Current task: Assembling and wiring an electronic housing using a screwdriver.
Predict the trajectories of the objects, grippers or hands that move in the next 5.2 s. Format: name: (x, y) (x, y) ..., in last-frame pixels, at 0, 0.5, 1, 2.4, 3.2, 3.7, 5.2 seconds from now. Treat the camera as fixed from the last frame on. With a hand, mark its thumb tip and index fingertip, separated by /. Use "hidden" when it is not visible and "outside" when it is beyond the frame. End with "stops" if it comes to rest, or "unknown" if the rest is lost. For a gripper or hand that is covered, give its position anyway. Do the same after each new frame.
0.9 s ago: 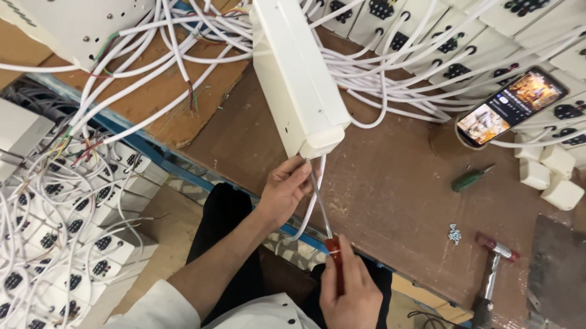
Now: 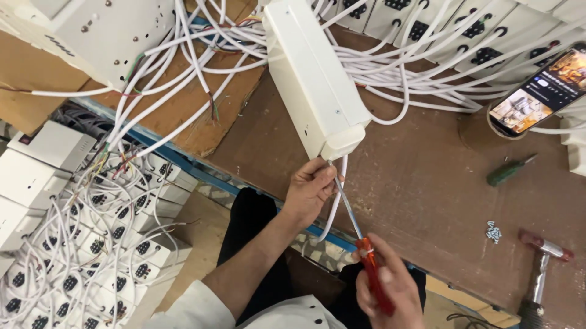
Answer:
right hand: (356, 270)/(375, 237) (359, 263)/(364, 239) (365, 260)/(361, 240) (385, 261)/(380, 244) (409, 262)/(391, 242) (367, 264)/(380, 243) (412, 268)/(385, 243)

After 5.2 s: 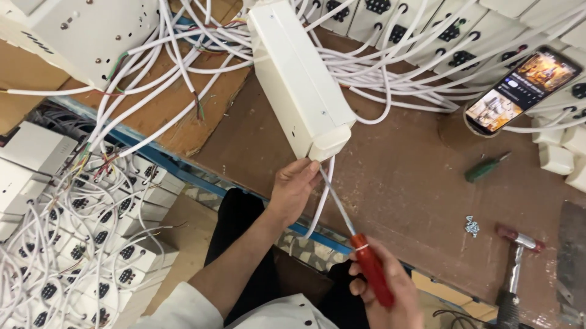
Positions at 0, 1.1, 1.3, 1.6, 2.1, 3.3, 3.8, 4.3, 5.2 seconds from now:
right hand: (397, 261)/(371, 238) (359, 266)/(372, 244) (354, 260)/(367, 239) (350, 250)/(360, 234) (387, 254)/(362, 246) (369, 267)/(365, 246) (354, 261)/(359, 241) (369, 252)/(352, 236) (354, 262)/(368, 240)

